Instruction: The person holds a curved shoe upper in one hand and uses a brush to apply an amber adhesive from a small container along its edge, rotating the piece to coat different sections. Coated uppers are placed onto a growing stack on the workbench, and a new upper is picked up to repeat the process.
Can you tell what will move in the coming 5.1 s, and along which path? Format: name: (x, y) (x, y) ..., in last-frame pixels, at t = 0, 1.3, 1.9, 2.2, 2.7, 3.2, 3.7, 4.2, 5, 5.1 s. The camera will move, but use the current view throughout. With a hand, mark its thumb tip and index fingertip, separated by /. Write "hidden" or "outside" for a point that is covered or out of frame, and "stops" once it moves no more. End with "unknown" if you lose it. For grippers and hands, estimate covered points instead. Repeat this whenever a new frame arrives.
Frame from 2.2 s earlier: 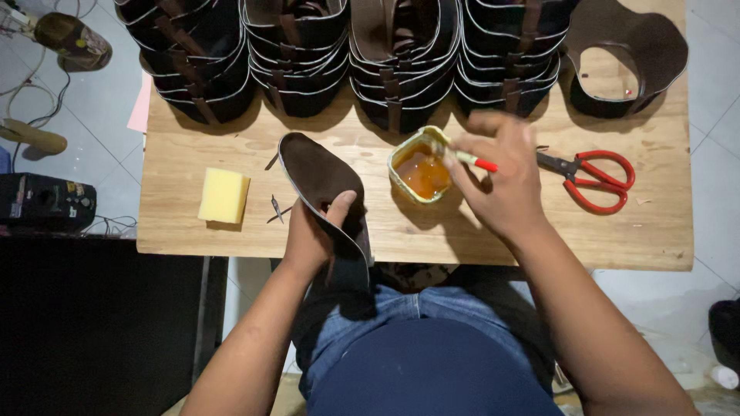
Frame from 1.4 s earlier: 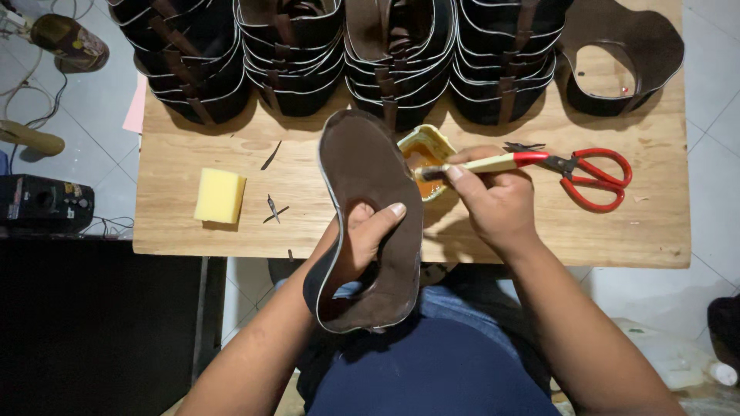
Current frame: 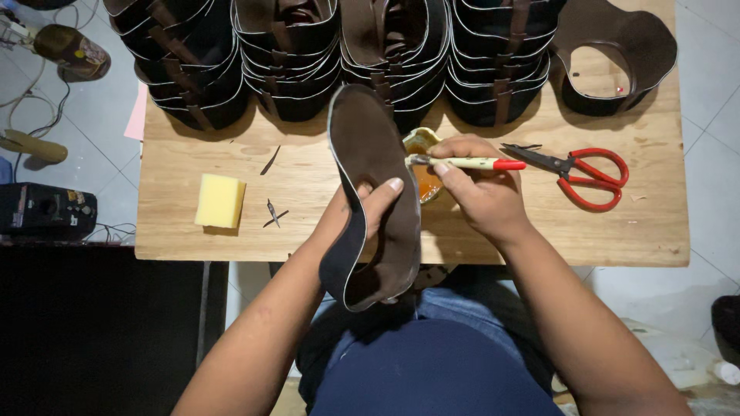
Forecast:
black and brown shoe upper: (372, 196) (349, 181) (360, 190) (363, 196) (347, 179) (345, 177) (355, 187) (397, 189) (331, 172) (331, 178)
glue brush with red tip: (466, 163) (463, 195) (459, 181) (475, 157) (458, 198) (442, 232) (455, 195) (499, 159) (477, 157) (477, 157)
left hand: (398, 182)/(407, 186) (364, 163)/(371, 179) (375, 173)/(377, 193) (377, 174)/(381, 175) (358, 160)/(367, 158) (357, 155)/(355, 156) (370, 169)/(386, 183) (354, 195)/(358, 161) (325, 147)/(341, 137) (332, 154)/(342, 145)
right hand: (442, 169)/(439, 153) (437, 197)/(433, 187) (435, 187)/(432, 171) (450, 158)/(449, 144) (437, 205)/(432, 190) (425, 231)/(418, 216) (432, 199)/(429, 183) (493, 145)/(479, 152) (420, 269)/(453, 195) (415, 275)/(431, 224)

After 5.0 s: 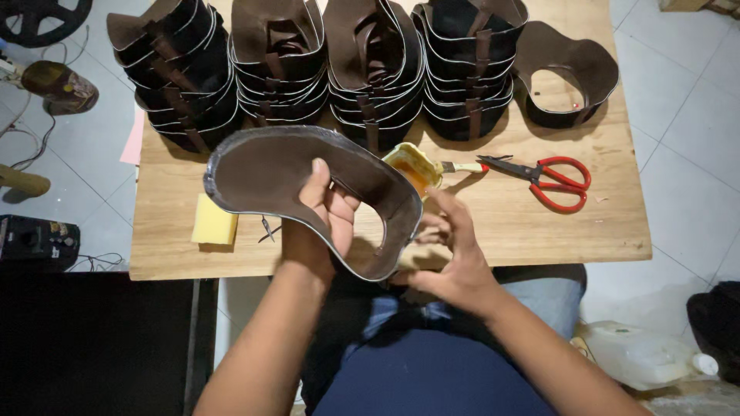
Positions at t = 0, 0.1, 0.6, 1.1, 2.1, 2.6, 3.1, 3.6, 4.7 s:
black and brown shoe upper: (324, 185) (324, 190) (427, 128) (572, 16) outside outside outside outside outside
left hand: (318, 162)/(332, 153) (324, 168)/(333, 161) (371, 204)/(309, 145) (348, 199)/(328, 169) (361, 207)/(344, 168) (370, 218)/(355, 181) (358, 213)/(348, 201) (356, 208)/(348, 196) (368, 217)/(358, 211)
right hand: (411, 272)/(437, 200) (407, 277)/(419, 226) (468, 244)/(476, 224) (547, 155)/(556, 134) outside outside outside outside outside

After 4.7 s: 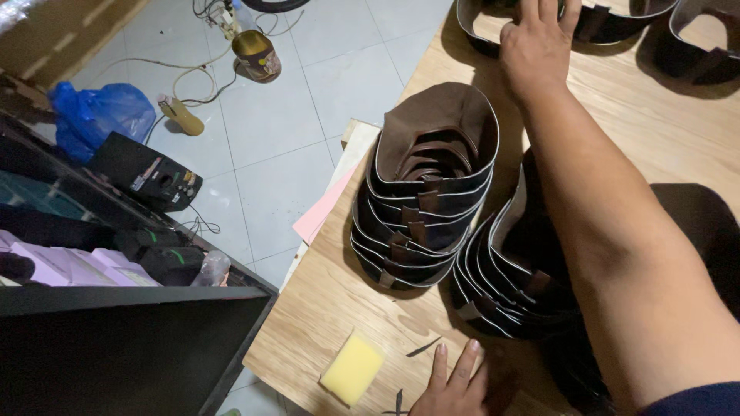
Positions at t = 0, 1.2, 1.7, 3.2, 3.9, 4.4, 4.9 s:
black and brown shoe upper: (491, 20) (514, 68) hidden hidden hidden hidden hidden
black and brown shoe upper: outside outside outside (475, 390) (465, 381) (486, 365) (518, 385)
left hand: (486, 402)/(476, 379) (499, 413)/(501, 347) (493, 401)/(493, 338) outside/(487, 414) outside outside outside
right hand: (508, 18)/(518, 13) outside outside outside outside outside outside

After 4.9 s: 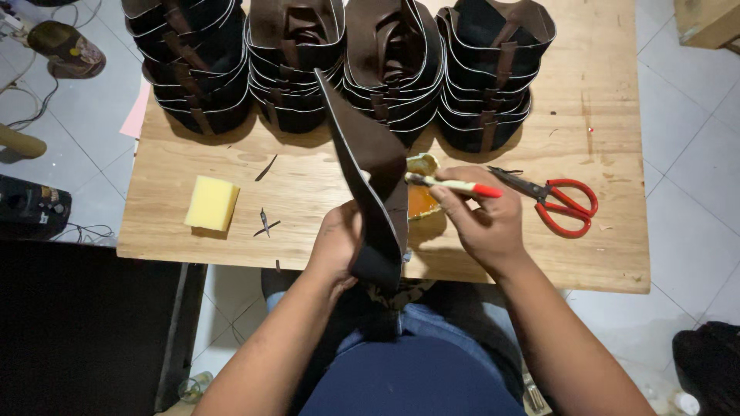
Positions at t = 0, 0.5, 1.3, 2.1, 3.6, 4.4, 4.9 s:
glue brush with red tip: (454, 185) (443, 207) (447, 215) (455, 208) (446, 185) (447, 202) (450, 204)
black and brown shoe upper: (370, 183) (372, 183) (347, 193) (340, 215) (334, 256) (341, 243) (345, 231)
left hand: (375, 210)/(384, 209) (364, 200)/(378, 213) (374, 196)/(385, 196) (378, 198)/(379, 171) (370, 243)/(368, 216) (383, 223)/(378, 190) (387, 192)/(387, 177)
right hand: (439, 195)/(439, 181) (425, 214)/(429, 202) (431, 219)/(431, 207) (439, 214)/(439, 203) (434, 193)/(439, 182) (433, 210)/(434, 198) (433, 209)/(431, 201)

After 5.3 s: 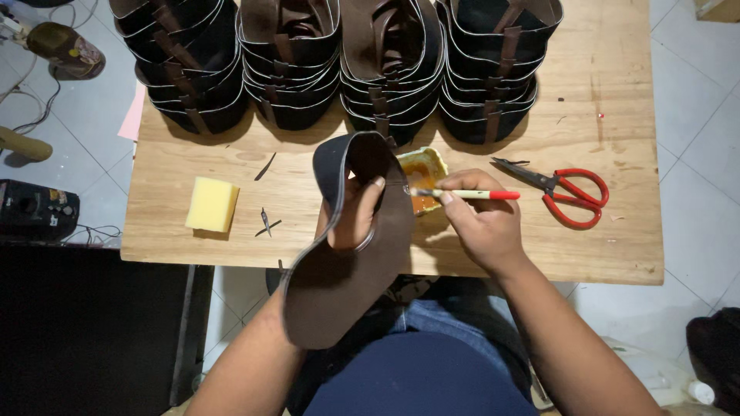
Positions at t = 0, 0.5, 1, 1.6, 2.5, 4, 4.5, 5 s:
glue brush with red tip: (465, 194) (463, 196) (464, 207) (450, 178) (475, 185) (480, 188) stops
black and brown shoe upper: (350, 237) (358, 244) (368, 251) (348, 273) (371, 235) (363, 222) stops
left hand: (379, 184)/(389, 175) (382, 187)/(383, 170) (401, 221)/(401, 200) (379, 239)/(387, 232) (397, 211)/(407, 201) (388, 204)/(394, 183) (394, 206)/(405, 199) (395, 206)/(407, 201)
right hand: (447, 197)/(444, 184) (445, 202)/(443, 193) (446, 213)/(445, 204) (435, 185)/(441, 172) (458, 189)/(457, 180) (459, 190)/(458, 182) (462, 191)/(458, 182) (463, 189)/(465, 179)

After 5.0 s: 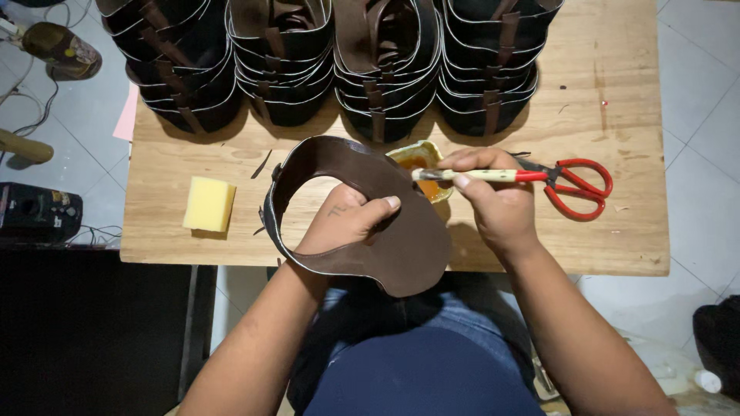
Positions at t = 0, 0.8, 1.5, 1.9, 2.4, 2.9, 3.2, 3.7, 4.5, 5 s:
glue brush with red tip: (480, 176) (482, 175) (482, 173) (473, 177) (460, 166) (469, 171) (474, 179) (476, 186) (477, 178) (477, 157)
black and brown shoe upper: (361, 215) (347, 222) (337, 240) (338, 243) (317, 243) (314, 242) (324, 244) (321, 246) (340, 250) (357, 256)
left hand: (393, 201)/(406, 196) (381, 198)/(389, 219) (386, 209)/(400, 223) (383, 211)/(399, 226) (361, 198)/(381, 213) (354, 207)/(370, 218) (368, 211)/(385, 221) (365, 202)/(385, 205) (381, 205)/(398, 200) (386, 204)/(395, 190)
right hand: (462, 183)/(464, 172) (464, 178)/(463, 169) (469, 176)/(464, 168) (457, 182)/(460, 171) (444, 174)/(447, 164) (448, 179)/(454, 170) (452, 184)/(452, 175) (456, 193)/(458, 184) (455, 183)/(457, 174) (457, 159)/(455, 150)

